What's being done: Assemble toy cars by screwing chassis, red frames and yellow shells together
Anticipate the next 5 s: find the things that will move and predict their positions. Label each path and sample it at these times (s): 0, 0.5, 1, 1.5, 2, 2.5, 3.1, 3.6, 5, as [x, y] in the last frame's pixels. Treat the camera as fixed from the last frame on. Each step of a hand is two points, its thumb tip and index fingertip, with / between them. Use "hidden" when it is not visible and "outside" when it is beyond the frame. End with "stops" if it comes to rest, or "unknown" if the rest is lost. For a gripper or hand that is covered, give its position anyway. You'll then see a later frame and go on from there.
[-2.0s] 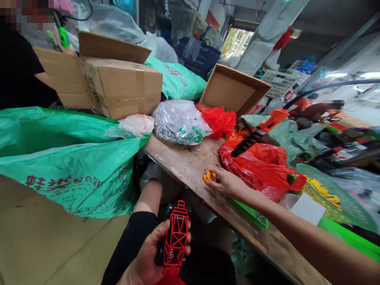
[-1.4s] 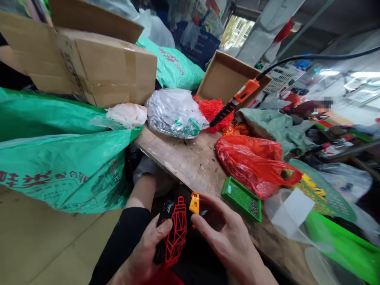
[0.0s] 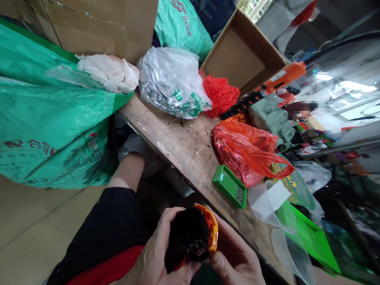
toy car chassis with red frame: [188, 237] [193, 246] [192, 243] [190, 254] [182, 264] [179, 257] [179, 257] [183, 261] [180, 243]
orange-yellow car hood shell: [210, 226] [216, 235] [214, 235] [212, 252] [196, 228] [191, 223] [188, 222] [191, 226] [189, 208]
left hand: [198, 258]/[188, 212] [204, 271]/[194, 220] [199, 266]/[189, 218] [201, 278]/[198, 229] [184, 246]/[192, 242] [173, 226]/[193, 235] [173, 222]/[193, 232] [179, 226]/[197, 239] [174, 201]/[198, 223]
right hand: [208, 257]/[203, 210] [217, 268]/[206, 217] [218, 267]/[209, 222] [215, 266]/[209, 219] [194, 231]/[195, 221] [186, 223]/[188, 216] [180, 220]/[180, 215] [191, 228]/[186, 219] [194, 204]/[186, 194]

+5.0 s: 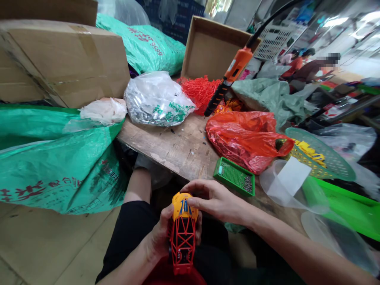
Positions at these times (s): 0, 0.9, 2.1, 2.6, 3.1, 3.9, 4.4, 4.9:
toy car chassis with red frame: [183, 239] [185, 247] hidden hidden hidden [197, 237] [197, 237] [198, 240]
orange-yellow car hood shell: [185, 206] [187, 212] hidden hidden hidden [199, 208] [199, 208] [201, 211]
orange electric screwdriver: [229, 81] [229, 86] [298, 139] [293, 140] [289, 139] hidden [244, 171] hidden
right hand: [186, 201]/[182, 194] [213, 93]/[222, 83] [249, 137]/[249, 143] [247, 140]/[248, 145] [246, 141]/[247, 146] [253, 173]/[256, 177] [231, 180]/[236, 182] unknown

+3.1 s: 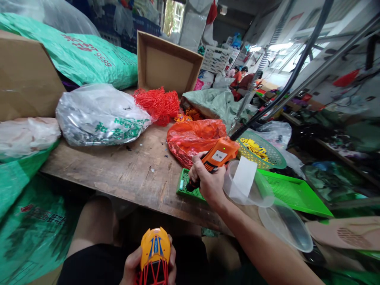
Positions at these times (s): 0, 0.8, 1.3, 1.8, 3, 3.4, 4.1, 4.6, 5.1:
toy car chassis with red frame: hidden outside outside outside [175, 262] [172, 259] [169, 256] stops
orange-yellow car hood shell: hidden [161, 243] [158, 244] [162, 246] [178, 224] [178, 222] [175, 220] stops
orange electric screwdriver: [212, 162] [215, 225] [198, 233] hidden [211, 198] [206, 196] [197, 187] [218, 177] [221, 162]
right hand: [194, 156]/[198, 159] [185, 207]/[191, 208] [167, 218]/[175, 218] unknown

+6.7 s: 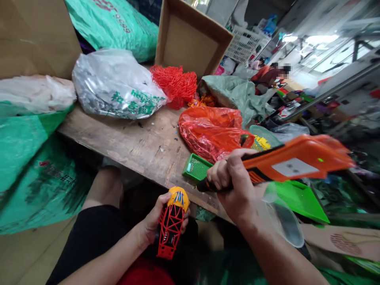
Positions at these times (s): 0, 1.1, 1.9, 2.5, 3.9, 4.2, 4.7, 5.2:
orange electric screwdriver: [273, 165] [254, 183] [263, 158] [224, 151] [268, 161] [261, 176] [249, 177] [244, 173]
right hand: [227, 152]/[230, 165] [208, 176]/[212, 182] [223, 146]/[226, 156] [211, 137]/[214, 141] [220, 148]/[224, 159] [203, 168]/[208, 177] [192, 170]/[197, 177] [188, 167]/[194, 175]

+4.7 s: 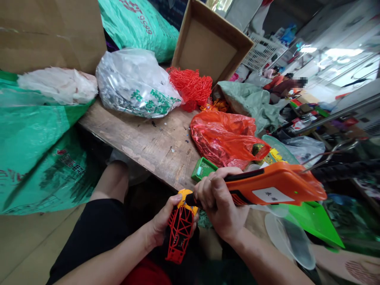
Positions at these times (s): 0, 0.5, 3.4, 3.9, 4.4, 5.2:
toy car chassis with red frame: [180, 230] [181, 229] hidden hidden [166, 231] [162, 245]
orange-yellow car hood shell: [187, 200] [187, 200] hidden hidden [171, 206] [166, 203]
orange electric screwdriver: [258, 188] [250, 183] [219, 70] stops
small yellow car roof shell: hidden hidden hidden [298, 155] [265, 178] [170, 224]
right hand: [213, 174]/[216, 181] [209, 171]/[213, 179] [270, 157]/[272, 155] [292, 152]/[291, 151] [264, 177]/[262, 175] [186, 232]/[167, 229]

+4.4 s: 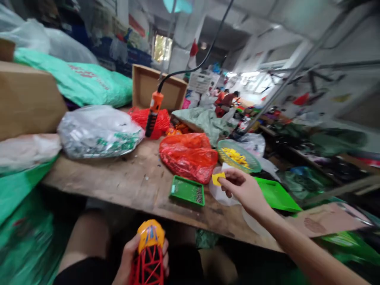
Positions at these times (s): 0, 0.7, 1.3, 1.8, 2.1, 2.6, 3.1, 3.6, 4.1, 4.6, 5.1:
toy car chassis with red frame: [149, 264] [148, 283] [148, 279] [150, 272] [150, 273] [148, 270] stops
small yellow car roof shell: [218, 179] [150, 254] [153, 249] [155, 250] [157, 252] [154, 249] [161, 258] [162, 256] [159, 255] [162, 255] [159, 257]
left hand: [146, 230]/[161, 243] [141, 234]/[158, 239] [141, 236]/[153, 240] [146, 235]/[154, 236] [146, 236]/[154, 239] stops
right hand: [216, 179]/[217, 177] [167, 256]/[146, 259] [150, 258]/[150, 246] [153, 256]/[153, 245] [157, 255]/[156, 245] [156, 258]/[151, 245] [162, 268]/[163, 249] [163, 268]/[162, 250] [159, 267]/[158, 256] [161, 266]/[164, 249] [159, 268]/[158, 254]

